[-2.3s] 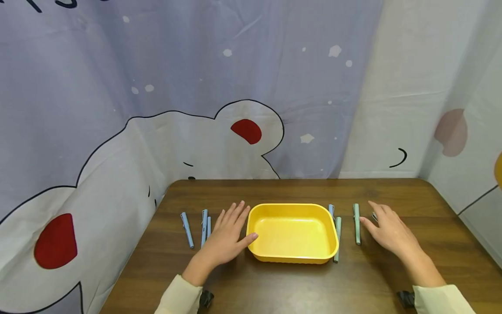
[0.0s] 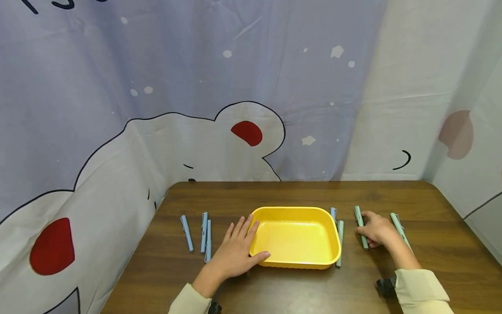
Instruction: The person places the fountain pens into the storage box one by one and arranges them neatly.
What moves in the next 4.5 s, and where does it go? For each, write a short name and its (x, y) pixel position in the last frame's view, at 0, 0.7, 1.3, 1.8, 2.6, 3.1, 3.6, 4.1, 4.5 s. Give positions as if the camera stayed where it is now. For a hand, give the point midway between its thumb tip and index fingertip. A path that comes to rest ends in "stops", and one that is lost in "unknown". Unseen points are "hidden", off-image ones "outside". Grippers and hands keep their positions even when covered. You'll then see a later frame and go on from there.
light green fountain pen: (361, 227) (361, 223) (350, 221) (338, 221) (317, 225) (307, 228) (296, 233) (285, 236) (279, 236)
right hand: (356, 221) (354, 215) (344, 211) (331, 211) (309, 216) (300, 219) (288, 225) (278, 228) (273, 230)

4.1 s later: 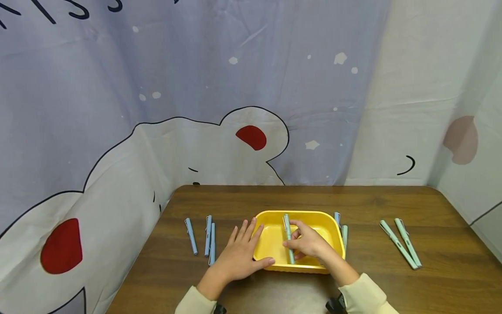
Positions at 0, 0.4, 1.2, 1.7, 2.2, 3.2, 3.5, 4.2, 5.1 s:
light green fountain pen: (289, 239) (283, 240) (270, 242) stops
right hand: (282, 231) (276, 233) (265, 238) (265, 238) (271, 240) (314, 220) (328, 219) (355, 224) (391, 223)

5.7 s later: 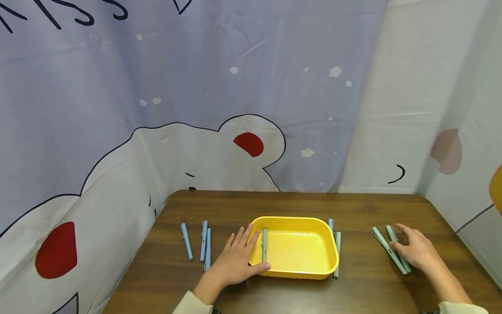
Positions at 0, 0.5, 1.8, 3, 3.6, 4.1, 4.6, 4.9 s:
light green fountain pen: (398, 249) (399, 249) hidden (379, 239) (363, 242) (349, 242) (336, 241) (330, 241)

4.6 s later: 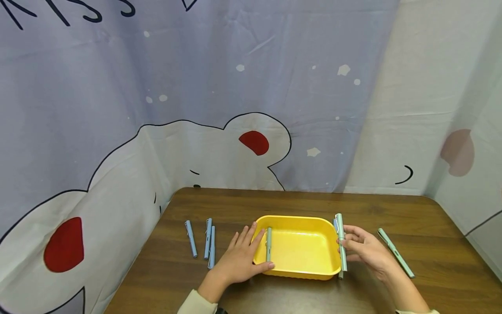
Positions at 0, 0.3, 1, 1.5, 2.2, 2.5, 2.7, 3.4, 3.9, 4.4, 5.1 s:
light green fountain pen: (342, 242) (336, 242) (324, 240) (313, 240) (300, 242) (295, 242) (293, 243) (284, 245) (279, 246) stops
right hand: (336, 232) (330, 232) (317, 229) (307, 229) (294, 230) (291, 232) (288, 233) (281, 236) (275, 241) (272, 243) (273, 246)

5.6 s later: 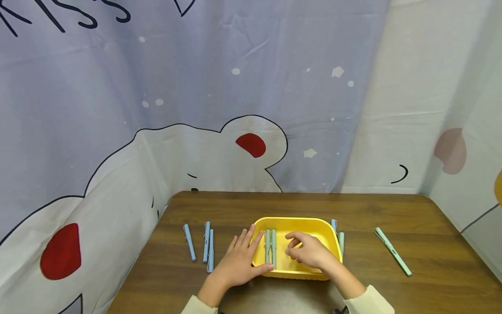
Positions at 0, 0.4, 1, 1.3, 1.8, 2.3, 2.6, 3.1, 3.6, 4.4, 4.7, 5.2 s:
right hand: (282, 243) (292, 238) (310, 232) (319, 232) (337, 233) (352, 233) (363, 235) (375, 236) (380, 238) (384, 240) stops

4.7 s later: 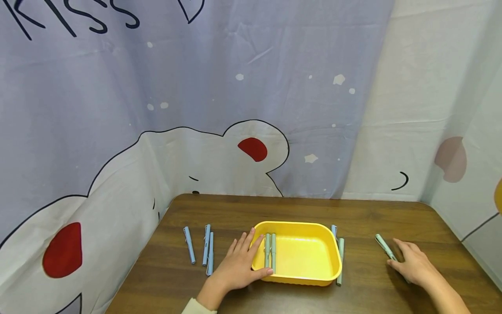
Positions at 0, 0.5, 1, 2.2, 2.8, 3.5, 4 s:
light green fountain pen: (393, 258) (393, 258) (394, 258) (394, 258) (391, 252) (378, 247) (370, 247)
right hand: (384, 247) (384, 249) (384, 250) (385, 250) (384, 242) (369, 237) (360, 237)

